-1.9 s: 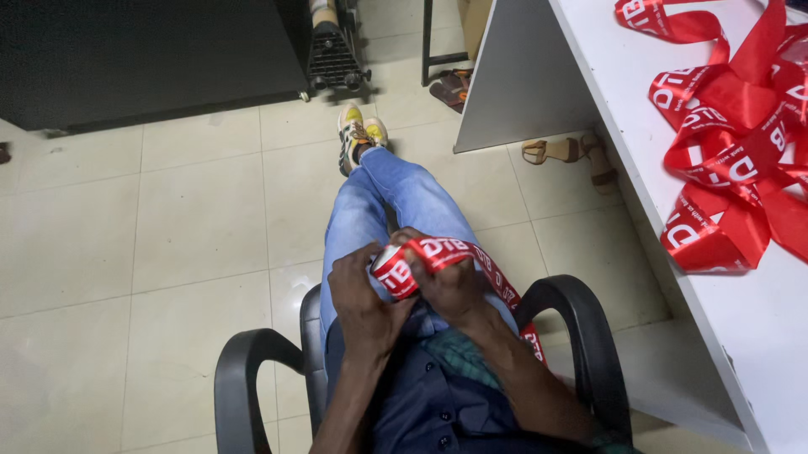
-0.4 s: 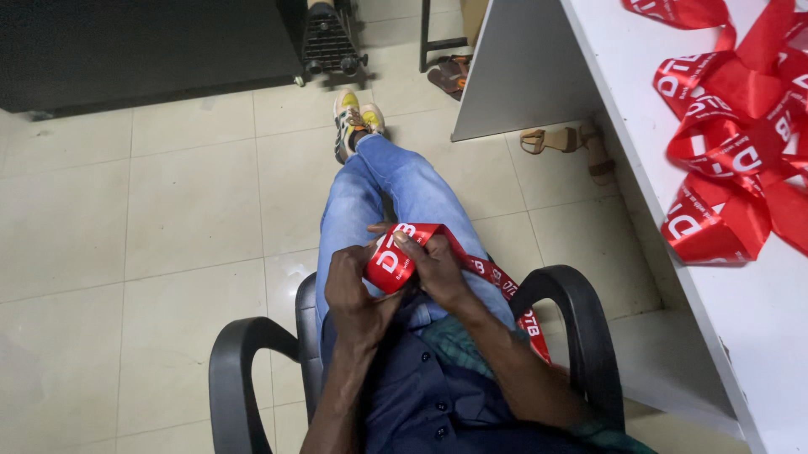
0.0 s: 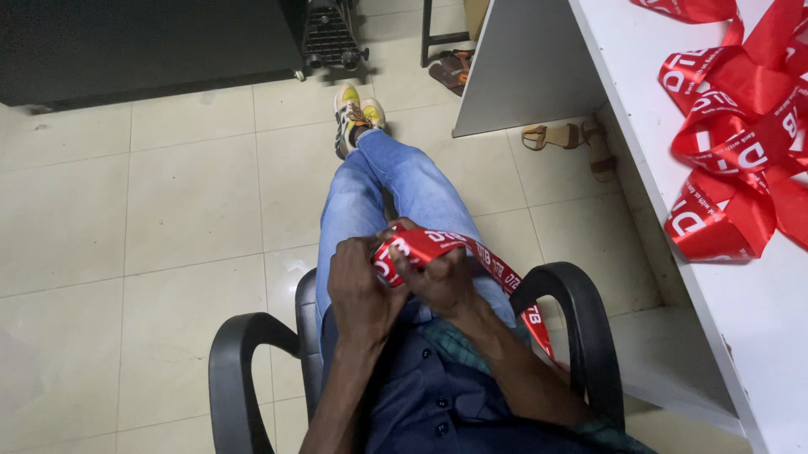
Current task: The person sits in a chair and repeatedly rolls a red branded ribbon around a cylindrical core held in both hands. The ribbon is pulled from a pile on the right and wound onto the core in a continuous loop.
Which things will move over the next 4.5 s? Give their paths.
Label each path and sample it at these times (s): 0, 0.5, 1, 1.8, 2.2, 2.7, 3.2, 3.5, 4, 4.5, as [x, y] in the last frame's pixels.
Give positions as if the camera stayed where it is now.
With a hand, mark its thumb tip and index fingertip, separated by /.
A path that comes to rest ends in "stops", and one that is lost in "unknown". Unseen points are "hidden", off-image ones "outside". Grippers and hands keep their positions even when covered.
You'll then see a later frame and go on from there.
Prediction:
left hand: [401, 253]/[381, 248] [420, 271]/[382, 255] [423, 265]/[387, 244] [414, 267]/[403, 256] [408, 267]/[402, 266] [415, 256]/[391, 222] [407, 264]/[371, 225] [402, 263]/[364, 224] [403, 270]/[373, 227] [415, 250]/[392, 241]
right hand: [381, 244]/[385, 233] [393, 228]/[386, 241] [387, 234]/[387, 235] [408, 210]/[406, 245] [402, 212]/[399, 247] [397, 216]/[399, 245] [391, 229]/[391, 234] [381, 234]/[382, 246] [390, 223]/[382, 240] [386, 237]/[384, 232]

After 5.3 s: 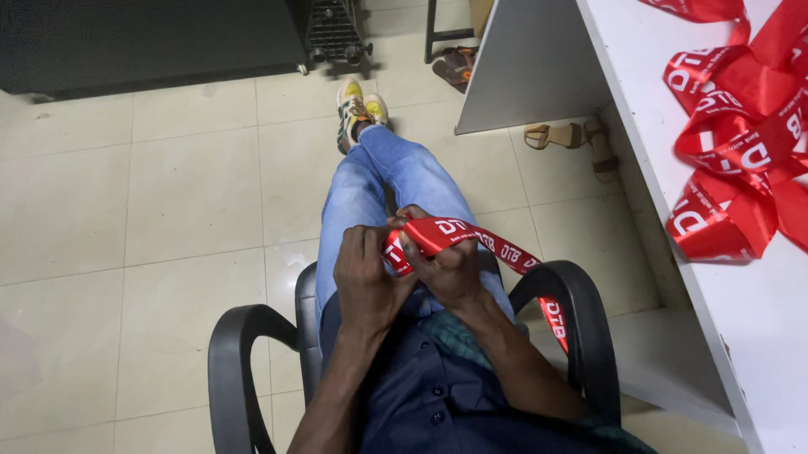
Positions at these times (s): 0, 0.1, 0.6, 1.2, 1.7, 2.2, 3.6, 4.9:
red branded ribbon roll: [399, 252] [400, 252] [402, 242] [402, 244] [397, 247] [405, 237] [404, 248] [399, 249]
left hand: [422, 249]/[391, 236] [425, 253]/[392, 235] [422, 247]/[389, 229] [425, 244]/[388, 231] [418, 250]/[385, 233] [426, 250]/[393, 221] [426, 262]/[416, 248] [410, 240]/[389, 230]
right hand: [391, 230]/[392, 218] [395, 229]/[389, 219] [406, 205]/[411, 244] [400, 199]/[394, 221] [397, 223]/[389, 213] [402, 210]/[398, 214] [414, 216]/[389, 205] [391, 228]/[383, 217]

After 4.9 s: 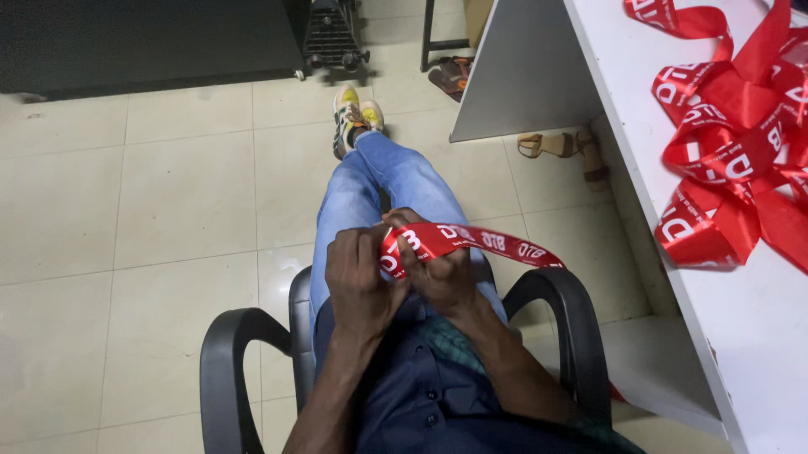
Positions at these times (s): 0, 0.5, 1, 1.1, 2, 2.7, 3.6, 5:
left hand: [407, 245]/[386, 235] [430, 276]/[392, 251] [417, 260]/[378, 234] [418, 255]/[386, 233] [416, 253]/[393, 225] [416, 259]/[375, 228] [413, 260]/[416, 251] [410, 254]/[387, 225]
right hand: [389, 232]/[380, 221] [406, 217]/[394, 239] [419, 230]/[414, 235] [410, 239]/[410, 237] [400, 228]/[392, 216] [410, 212]/[401, 219] [413, 224]/[389, 201] [389, 229]/[382, 208]

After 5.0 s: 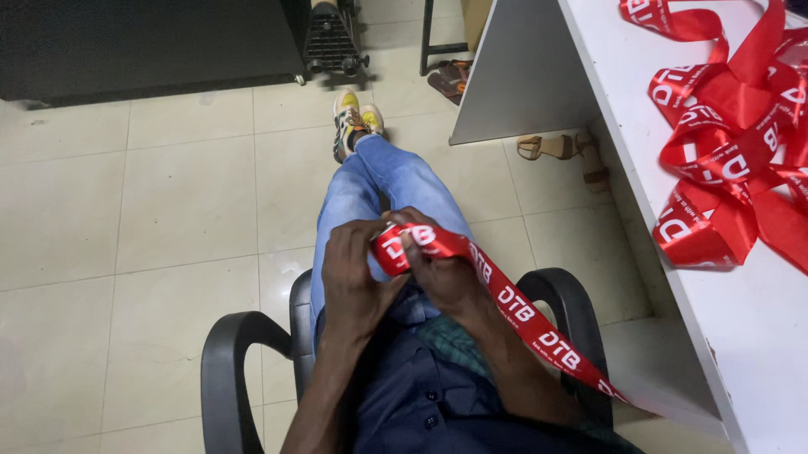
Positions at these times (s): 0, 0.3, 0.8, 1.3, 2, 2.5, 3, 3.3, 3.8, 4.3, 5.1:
left hand: [411, 258]/[388, 229] [423, 265]/[386, 243] [413, 255]/[386, 236] [425, 271]/[384, 247] [426, 273]/[386, 250] [413, 268]/[393, 226] [415, 274]/[393, 254] [410, 273]/[403, 252] [403, 276]/[402, 257] [407, 267]/[391, 222] [397, 271]/[395, 239]
right hand: [390, 232]/[383, 211] [405, 228]/[391, 233] [397, 237]/[389, 216] [413, 215]/[403, 228] [409, 229]/[387, 217] [411, 234]/[393, 221] [418, 228]/[391, 211] [433, 228]/[391, 206] [400, 222]/[379, 219] [417, 228]/[389, 206] [392, 217]/[379, 211]

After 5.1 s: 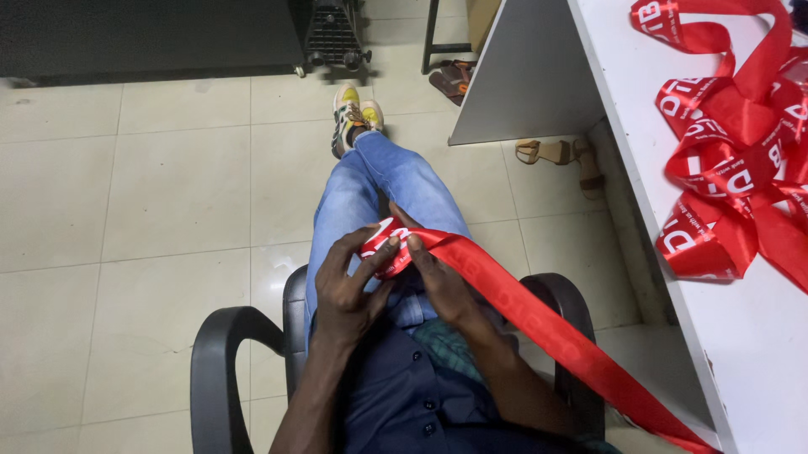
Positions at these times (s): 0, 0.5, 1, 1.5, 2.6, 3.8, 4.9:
red branded ribbon roll: [386, 248] [353, 241] [358, 244] [374, 254] [381, 262] [364, 261] [373, 258]
left hand: [397, 270]/[397, 238] [369, 256]/[359, 231] [375, 261]/[363, 236] [384, 267]/[386, 252] [401, 270]/[371, 241] [388, 270]/[384, 251] [389, 262]/[358, 239]
right hand: [397, 216]/[382, 208] [458, 237]/[377, 252] [424, 249]/[404, 237] [394, 239]/[376, 216] [391, 238]/[376, 231] [366, 231]/[361, 233] [398, 239]/[383, 232]

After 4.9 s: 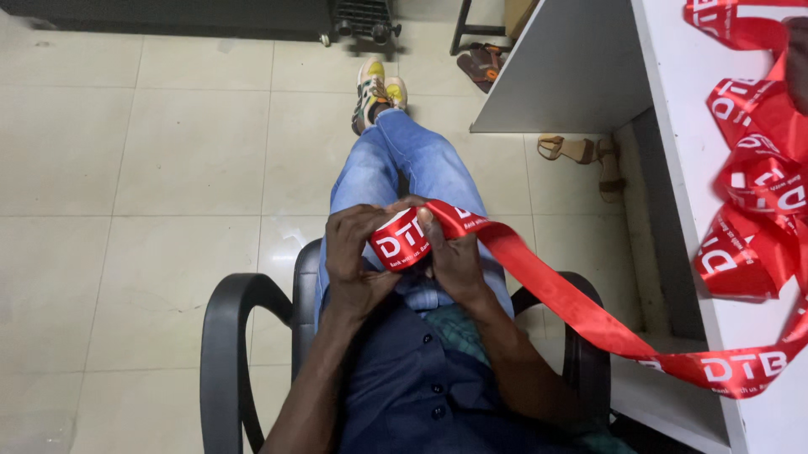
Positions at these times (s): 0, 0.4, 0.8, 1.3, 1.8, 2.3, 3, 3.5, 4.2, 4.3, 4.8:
red branded ribbon roll: [400, 240] [397, 244] [404, 242] [394, 243] [397, 237] [400, 243] [391, 242] [392, 233] [376, 235] [371, 232] [369, 243]
left hand: [418, 245]/[390, 218] [412, 248]/[387, 226] [424, 248]/[391, 227] [407, 244]/[386, 228] [424, 232]/[391, 218] [423, 255]/[381, 233] [412, 249]/[382, 227] [408, 244]/[377, 220] [398, 249]/[361, 218] [399, 235]/[364, 211] [402, 252]/[356, 225]
right hand: [426, 223]/[410, 214] [408, 216]/[394, 205] [418, 209]/[402, 205] [403, 215]/[385, 204] [399, 222]/[400, 210] [411, 211]/[393, 195] [405, 213]/[384, 196] [410, 211]/[396, 205] [391, 204]/[373, 187] [391, 209]/[375, 189] [383, 205]/[360, 207]

